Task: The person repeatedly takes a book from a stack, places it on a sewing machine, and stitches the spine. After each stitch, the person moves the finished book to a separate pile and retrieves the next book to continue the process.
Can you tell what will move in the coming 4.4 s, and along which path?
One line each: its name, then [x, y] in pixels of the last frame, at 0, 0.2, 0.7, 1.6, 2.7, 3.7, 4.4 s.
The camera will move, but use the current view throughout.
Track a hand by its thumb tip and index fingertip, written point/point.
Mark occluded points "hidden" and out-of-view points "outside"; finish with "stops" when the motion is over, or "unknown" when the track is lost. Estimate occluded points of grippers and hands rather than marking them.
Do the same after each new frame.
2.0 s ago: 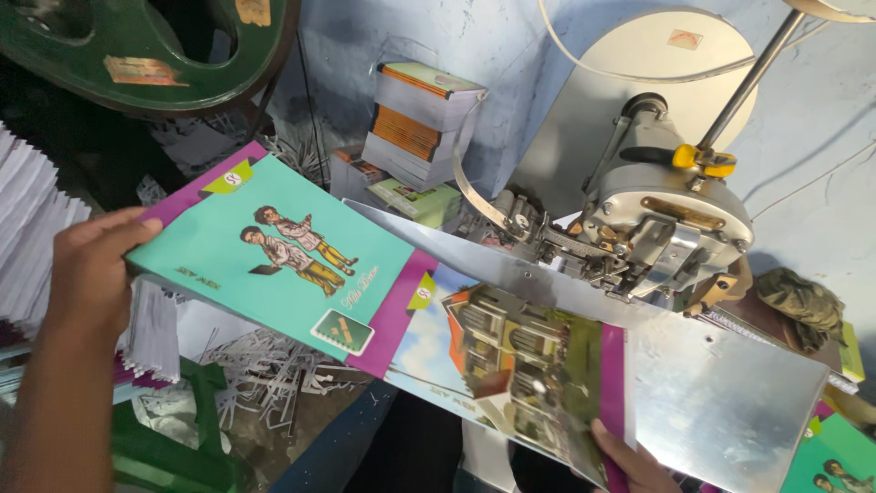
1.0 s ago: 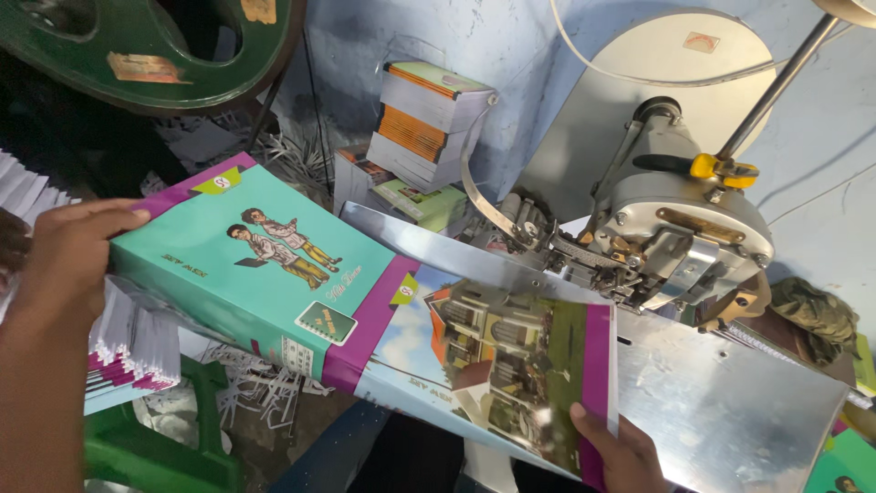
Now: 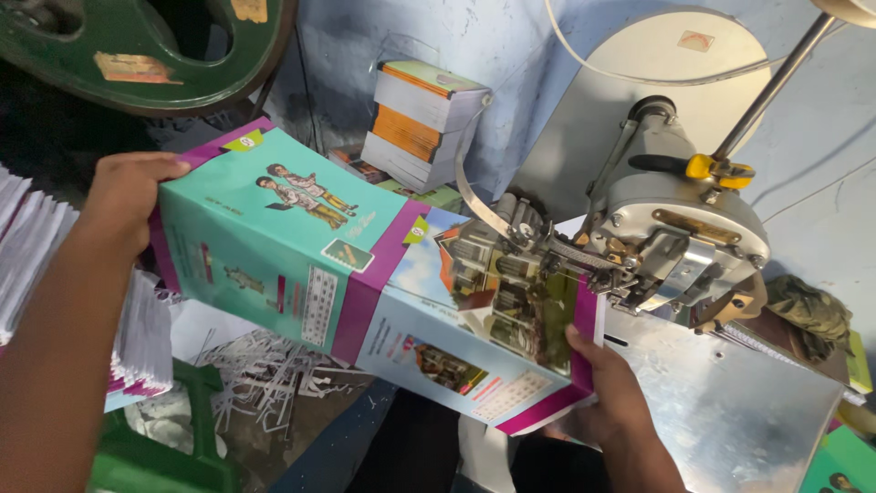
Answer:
teal and blue notebook with purple stripes: [370, 288] [376, 269] [385, 261] [392, 287] [433, 302] [470, 318] [489, 323]
left hand: [180, 166]/[182, 159] [206, 156]/[210, 157] [250, 144]/[242, 152] [277, 181]/[283, 169] [315, 197]/[322, 187] [346, 211]/[344, 194] [360, 216]/[356, 195]
right hand: [575, 331]/[554, 339] [609, 305]/[586, 326] [581, 302]/[567, 320] [582, 317]/[576, 325] [623, 342]/[647, 308] [670, 364]/[694, 335] [694, 368]/[717, 333]

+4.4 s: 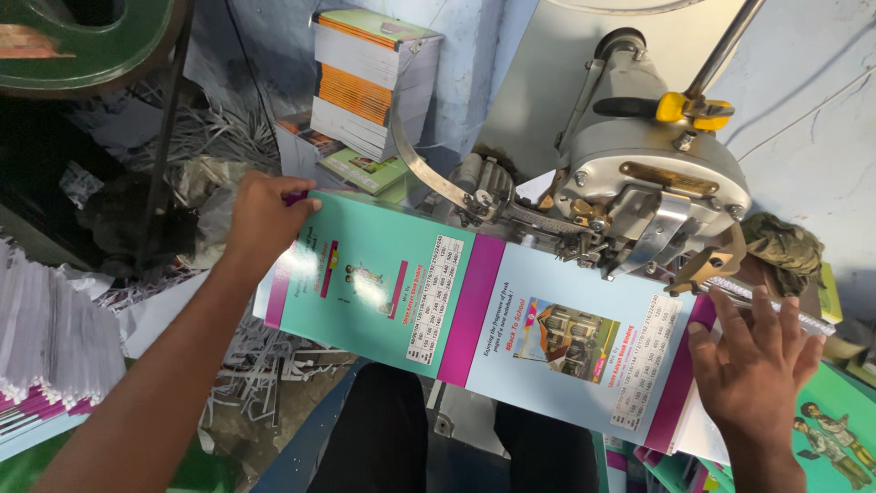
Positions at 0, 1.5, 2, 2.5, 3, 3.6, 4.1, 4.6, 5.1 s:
teal and blue notebook with purple stripes: [472, 310] [533, 326] [550, 333] [593, 346] [609, 350] [627, 356] [654, 366] [679, 371] [689, 376]
left hand: [316, 205]/[308, 182] [373, 220]/[368, 197] [388, 223]/[366, 208] [419, 258]/[416, 224] [428, 264]/[430, 232] [445, 271]/[452, 241] [467, 281]/[476, 259] [487, 288]/[499, 274] [495, 291]/[508, 274]
right hand: [694, 334]/[716, 293] [648, 322]/[675, 289] [616, 315]/[668, 281] [622, 324]/[649, 279] [637, 328]/[668, 288] [613, 318]/[654, 276] [617, 331]/[645, 282] [645, 337]/[678, 296] [645, 336]/[685, 292]

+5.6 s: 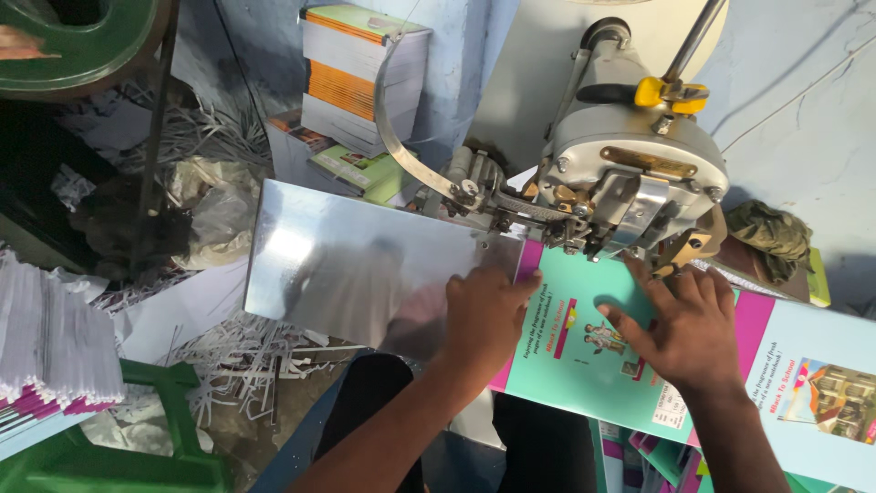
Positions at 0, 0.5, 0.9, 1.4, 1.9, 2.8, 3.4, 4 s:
teal and blue notebook with purple stripes: [732, 367] [748, 366] [761, 374] [789, 391] outside outside outside outside
left hand: [524, 302]/[541, 277] [525, 304]/[551, 281] [539, 307]/[557, 285] [546, 319]/[576, 295] [595, 341]/[623, 305] [630, 389]/[643, 327] [630, 401]/[643, 327] [632, 398]/[640, 336]
right hand: [604, 316]/[631, 256] [618, 315]/[647, 256] [637, 329]/[669, 276] [756, 376]/[725, 295] [812, 389]/[809, 331] outside outside [833, 404]/[853, 378]

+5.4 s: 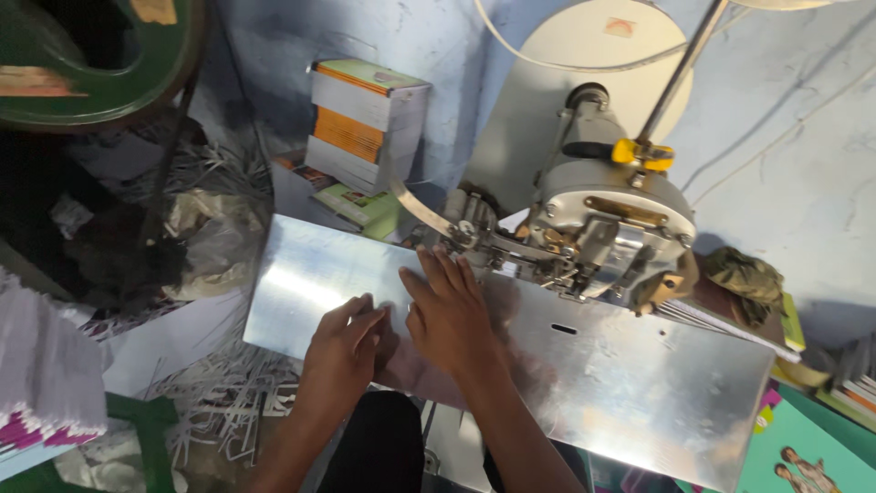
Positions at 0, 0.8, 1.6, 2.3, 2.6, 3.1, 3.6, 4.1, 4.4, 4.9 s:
left hand: [371, 333]/[381, 306] [302, 307]/[284, 257] outside outside outside outside [47, 288]/[47, 267] [176, 334]/[186, 309] [281, 386]/[246, 355] [182, 195]/[144, 142]
right hand: [414, 307]/[405, 271] [408, 296]/[401, 258] [410, 304]/[406, 267] [414, 305]/[411, 266] [418, 306]/[415, 267] [420, 305]/[419, 268] [306, 296]/[325, 266] [214, 252]/[203, 265] [260, 294]/[254, 285] [317, 307]/[312, 292]

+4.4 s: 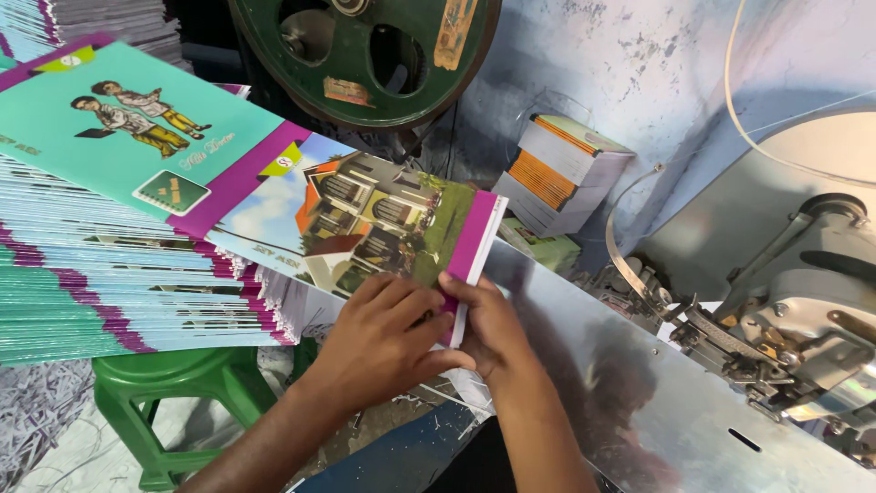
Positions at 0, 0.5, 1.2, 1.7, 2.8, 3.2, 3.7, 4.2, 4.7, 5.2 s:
teal and blue notebook with purple stripes: [244, 181] [305, 205] [305, 212] [319, 228] [470, 308] [489, 327] [499, 340] [512, 348] [496, 359] [500, 334]
left hand: [464, 361]/[445, 323] [431, 183]/[421, 136] [401, 197]/[401, 178] [410, 210]/[408, 191] [493, 235]/[454, 219] [445, 210]/[409, 190] [397, 201]/[361, 159] [310, 227]/[318, 212] [314, 197]/[321, 182] [322, 166]/[330, 156]
right hand: [448, 279]/[443, 270] [484, 308]/[480, 294] [480, 311]/[478, 293] [476, 348]/[469, 332] [625, 456]/[610, 444] [655, 483]/[643, 460] outside/[665, 481] outside/[665, 488] outside [669, 476]/[652, 466]

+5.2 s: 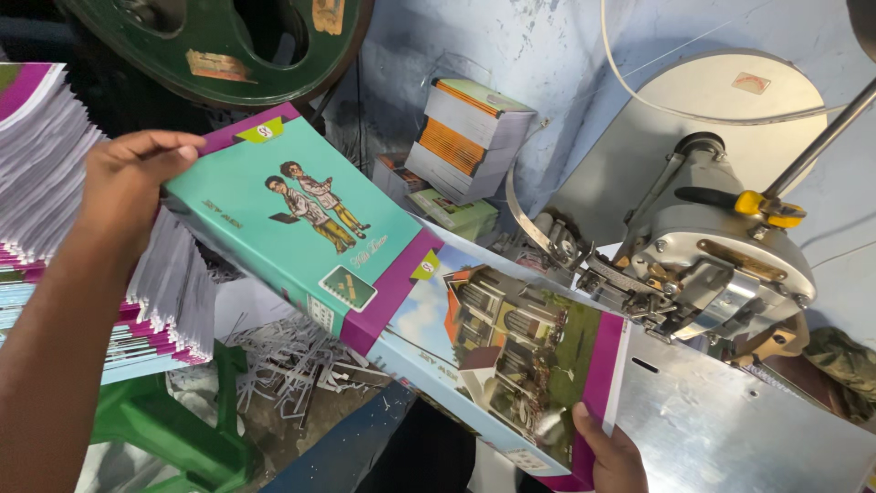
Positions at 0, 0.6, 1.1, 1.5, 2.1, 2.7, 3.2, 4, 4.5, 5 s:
teal and blue notebook with purple stripes: [387, 299] [380, 291] [390, 261] [397, 246] [395, 256] [425, 274] [448, 294] [461, 303] [463, 303] [496, 325]
left hand: [192, 154]/[201, 142] [210, 137]/[218, 127] [251, 123]/[256, 119] [281, 121]/[285, 116] [298, 127]/[302, 124] [333, 146]/[339, 147] [348, 175]/[356, 169] [358, 187]/[364, 181] [359, 187]/[363, 180] [386, 207]/[386, 194]
right hand: [583, 405]/[571, 400] [572, 381]/[551, 370] [586, 330]/[569, 324] [577, 341]/[558, 341] [580, 331]/[571, 344] [617, 334]/[613, 345] [645, 355]/[654, 366] [655, 360]/[675, 332] [660, 363]/[680, 334] [703, 393]/[725, 367]

